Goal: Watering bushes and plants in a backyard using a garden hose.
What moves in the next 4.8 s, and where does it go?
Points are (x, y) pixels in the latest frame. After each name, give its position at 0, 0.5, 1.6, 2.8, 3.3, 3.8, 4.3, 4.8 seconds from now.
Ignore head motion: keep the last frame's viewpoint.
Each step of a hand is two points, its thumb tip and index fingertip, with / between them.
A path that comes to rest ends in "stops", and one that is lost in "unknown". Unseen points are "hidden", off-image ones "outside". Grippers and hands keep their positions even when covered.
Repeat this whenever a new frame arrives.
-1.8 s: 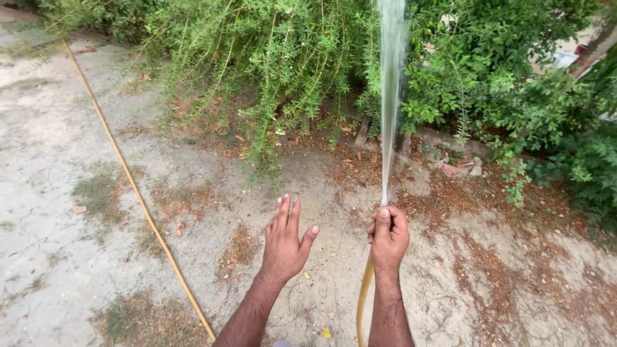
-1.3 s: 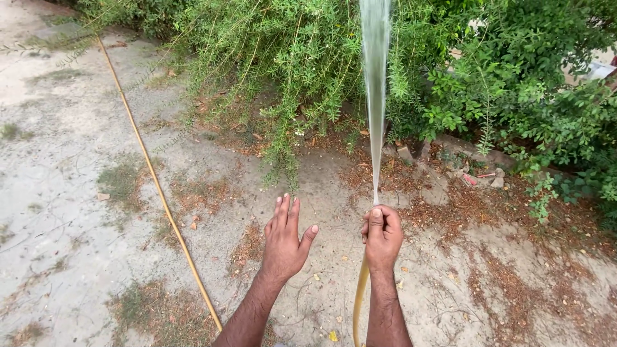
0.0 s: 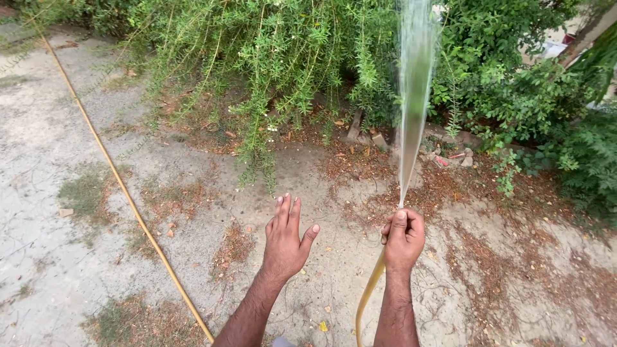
yellow garden hose: (371, 284) (372, 304) (369, 323) (342, 310) (344, 308) (335, 304) (329, 304) (318, 303)
left hand: (316, 226)/(295, 198) (315, 238)/(296, 207) (314, 249)/(298, 216) (290, 238)/(276, 206) (292, 240)/(277, 207) (289, 241)/(274, 209) stops
right hand: (400, 213)/(397, 213) (415, 233)/(411, 235) (426, 255)/(422, 255) (391, 237)/(388, 236) (388, 241)/(383, 240) (364, 238)/(360, 237) (351, 236)/(349, 234) (327, 237)/(325, 238)

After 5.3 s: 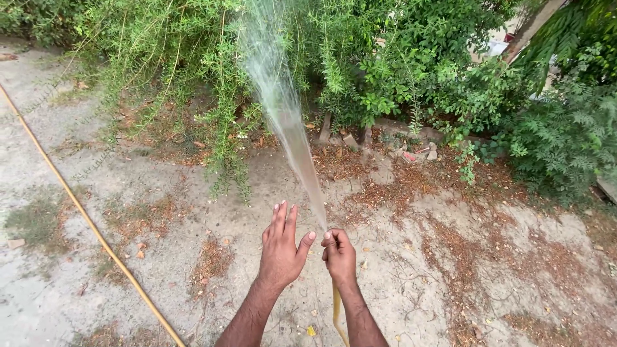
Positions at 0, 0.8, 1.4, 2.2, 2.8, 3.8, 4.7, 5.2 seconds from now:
yellow garden hose: (336, 297) (344, 298) (354, 302) (347, 301) (355, 305) (351, 297) (369, 301) (372, 293)
left hand: (312, 233)/(291, 206) (319, 233)/(300, 207) (328, 228)/(314, 201) (333, 223)/(320, 197) (350, 229)/(337, 202) (357, 230)/(342, 204) (368, 232)/(355, 204) (370, 225)/(355, 199)
right hand: (326, 234)/(325, 237) (353, 240)/(351, 239) (386, 248)/(383, 250) (363, 243)/(361, 246) (370, 246)/(368, 251) (368, 237)/(365, 241) (396, 245)/(392, 246) (404, 239)/(400, 241)

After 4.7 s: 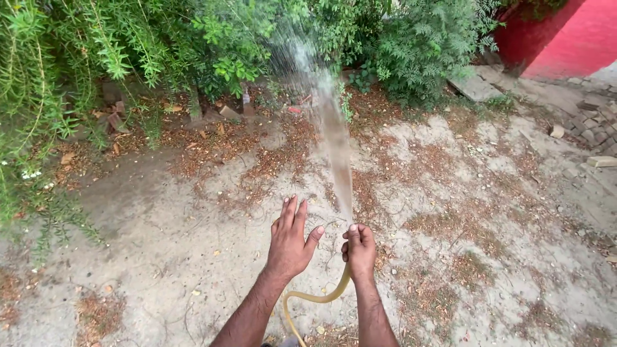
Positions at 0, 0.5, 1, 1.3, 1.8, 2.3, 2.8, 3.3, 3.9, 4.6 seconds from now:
yellow garden hose: (337, 291) (339, 282) (360, 254) (363, 245) (337, 255) (312, 260) (309, 254) stops
left hand: (321, 229)/(302, 201) (322, 220)/(302, 194) (348, 200)/(325, 178) (340, 197)/(314, 179) (305, 205)/(280, 187) (265, 213)/(239, 195) (260, 206)/(233, 190) (262, 205)/(236, 188) stops
right hand: (352, 227)/(349, 229) (359, 218)/(356, 220) (363, 194)/(360, 195) (364, 187)/(362, 188) (326, 197)/(325, 201) (305, 199)/(304, 201) (302, 196)/(300, 196) (306, 194)/(304, 194) stops

